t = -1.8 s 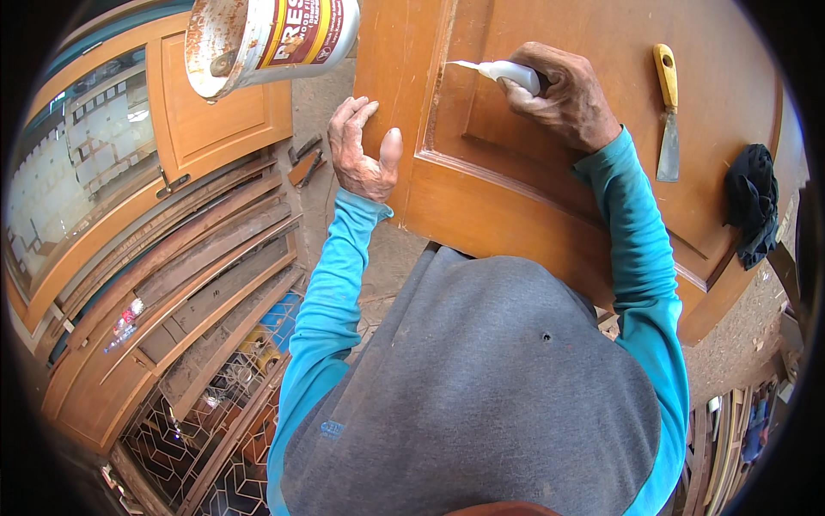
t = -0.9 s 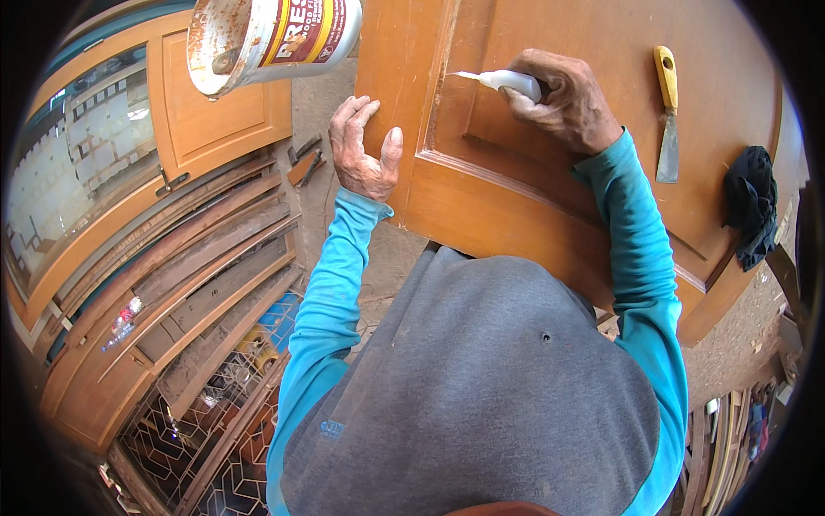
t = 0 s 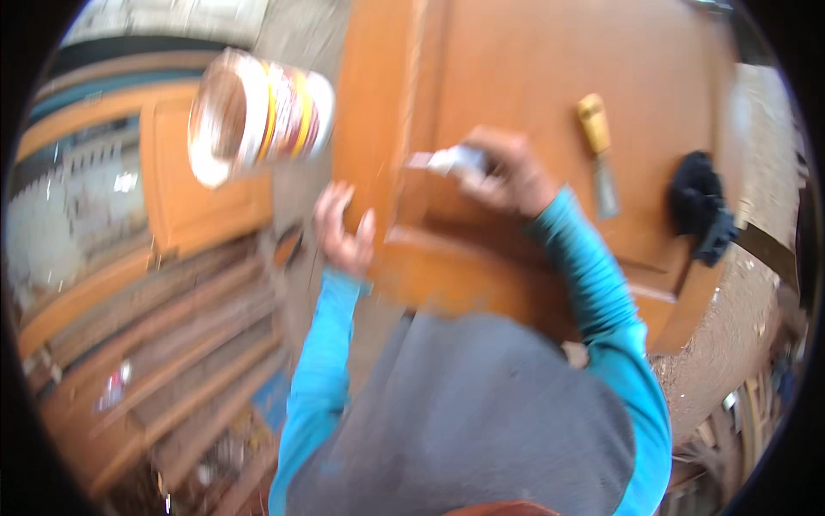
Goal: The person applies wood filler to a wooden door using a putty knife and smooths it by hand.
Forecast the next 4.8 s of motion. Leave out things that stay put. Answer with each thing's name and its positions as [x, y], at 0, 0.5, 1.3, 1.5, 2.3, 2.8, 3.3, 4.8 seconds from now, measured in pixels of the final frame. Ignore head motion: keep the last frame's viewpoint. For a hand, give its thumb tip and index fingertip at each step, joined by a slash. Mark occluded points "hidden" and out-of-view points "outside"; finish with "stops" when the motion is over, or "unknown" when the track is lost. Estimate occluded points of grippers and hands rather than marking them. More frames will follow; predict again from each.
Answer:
small white glue bottle: [456, 160] [456, 237] [450, 280] stops
left hand: [366, 217]/[348, 193] [437, 227]/[440, 187] [455, 248]/[455, 233] [448, 241]/[449, 225] [375, 264]/[352, 201] [352, 190]/[339, 150] [348, 307]/[298, 202] unknown
right hand: [457, 174]/[458, 159] [445, 225]/[444, 197] [502, 291]/[511, 285] [551, 312]/[565, 298] [557, 291]/[572, 277] [564, 286]/[577, 280] [568, 285]/[578, 285] [579, 302]/[587, 299]

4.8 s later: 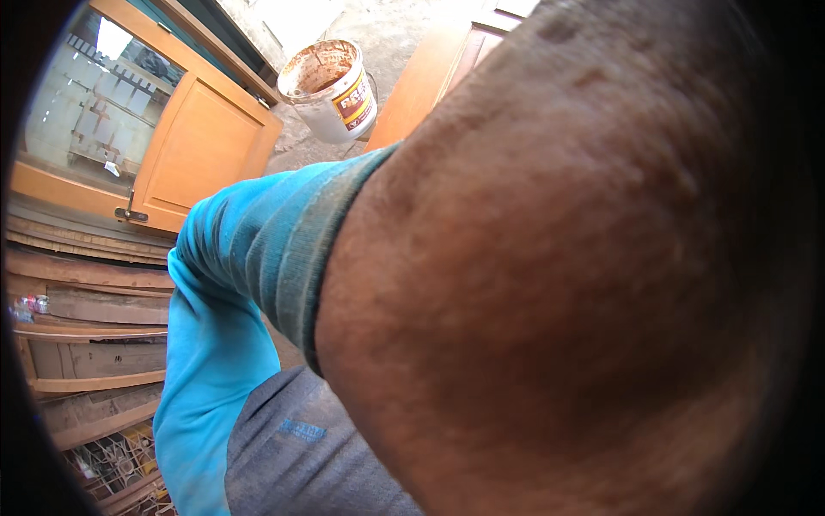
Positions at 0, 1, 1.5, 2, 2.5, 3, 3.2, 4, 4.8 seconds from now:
dark-handled putty knife: hidden [315, 97] [315, 97] [318, 99] [320, 102] [322, 104] [317, 99] hidden [318, 52]
left hand: [703, 420]/[756, 194] [312, 62]/[286, 44] [301, 82]/[302, 67] [303, 83]/[305, 67] [303, 84]/[306, 68] [298, 82]/[302, 66] [298, 81]/[306, 67] [301, 90]/[306, 71] [302, 88]/[309, 74]
right hand: [541, 299]/[548, 293] [562, 291]/[568, 294] [427, 100]/[431, 88] [339, 113]/[347, 109] [337, 112]/[342, 112] [335, 110]/[337, 115] [329, 109]/[345, 118] [355, 92]/[357, 94] [345, 83]/[342, 70]

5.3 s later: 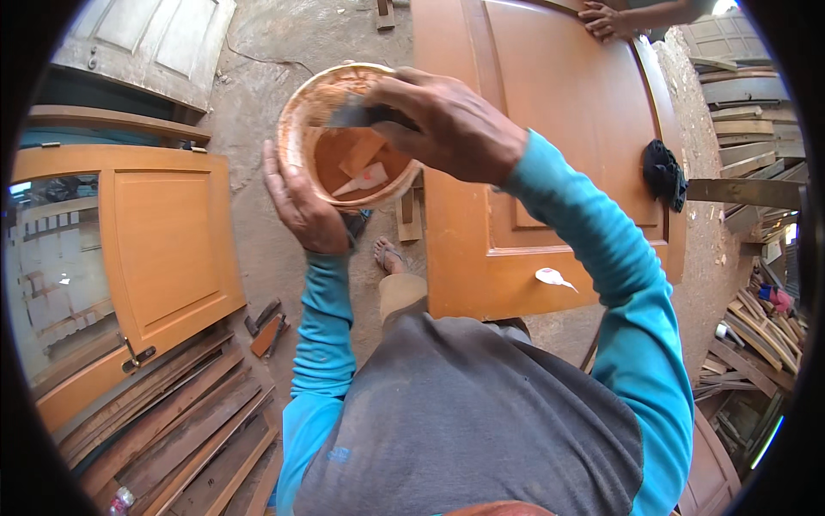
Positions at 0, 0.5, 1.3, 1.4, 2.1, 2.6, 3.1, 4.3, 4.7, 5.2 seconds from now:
white wood filler bucket: [351, 135] [331, 150] [385, 158] stops
dark-handled putty knife: [365, 114] [362, 129] [498, 140] [499, 138] [501, 150] [506, 152] [503, 157] [505, 131] [502, 145] [513, 139]
left hand: [290, 171]/[269, 144] [268, 190]/[255, 173] [432, 303]/[393, 297] [429, 302]/[391, 297] [419, 291]/[396, 284] stops
right hand: [385, 136]/[366, 112] [394, 138]/[379, 120] [507, 143]/[501, 134] [508, 141]/[503, 134] [512, 153]/[508, 147] [517, 158]/[512, 152] [519, 162]/[512, 155] [521, 136]/[513, 129] [518, 151]/[513, 144] [527, 145]/[517, 136]

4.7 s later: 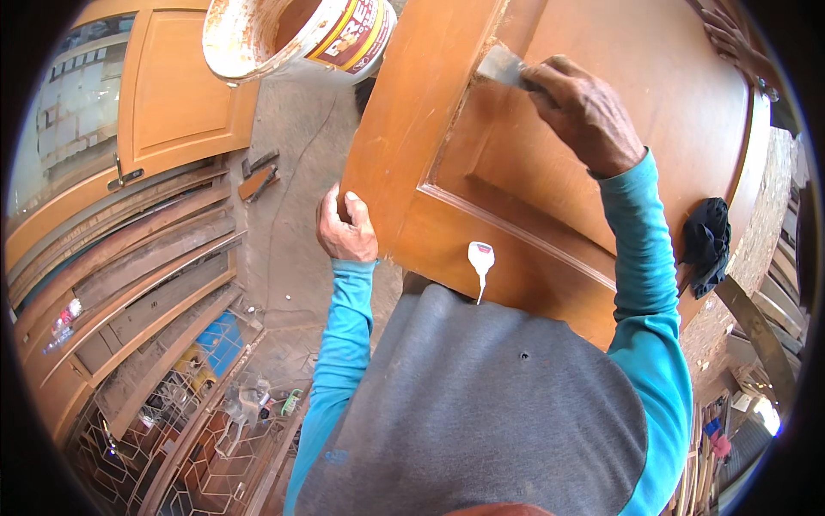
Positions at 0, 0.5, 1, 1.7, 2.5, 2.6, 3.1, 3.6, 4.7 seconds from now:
dark-handled putty knife: [518, 74] [539, 74] [508, 99] [502, 107] [516, 81] [513, 80] [532, 60] [529, 48] [490, 105]
right hand: [540, 92]/[538, 82] [556, 93]/[550, 77] [534, 113]/[525, 98] [523, 127]/[518, 112] [533, 95]/[527, 82] [537, 92]/[531, 79] [549, 74]/[546, 62] [551, 59]/[551, 55] [521, 96]/[493, 88]

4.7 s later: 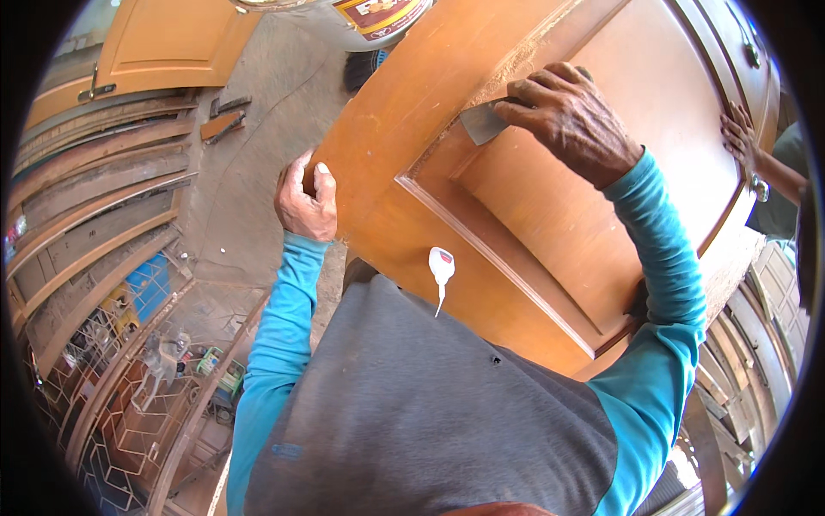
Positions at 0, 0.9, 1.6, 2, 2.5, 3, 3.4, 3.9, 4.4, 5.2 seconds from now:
dark-handled putty knife: [495, 117] [539, 66] [564, 49] [580, 82] [548, 68] [534, 71] [530, 73] [527, 67] [531, 67] [552, 86]
left hand: [321, 167]/[312, 150] [315, 169]/[309, 153] [308, 167]/[306, 151] [311, 167]/[308, 149] [314, 166]/[308, 148] [466, 90]/[476, 34] [502, 26]/outside [504, 32]/outside [507, 32]/outside [515, 26]/outside
right hand: [528, 119]/[504, 103] [569, 66]/[561, 60] [592, 57]/[586, 55] [610, 103]/[590, 83] [572, 98]/[563, 83] [541, 96]/[541, 85] [535, 95]/[536, 88] [530, 92]/[531, 86] [533, 88]/[535, 82] [557, 106]/[556, 98]

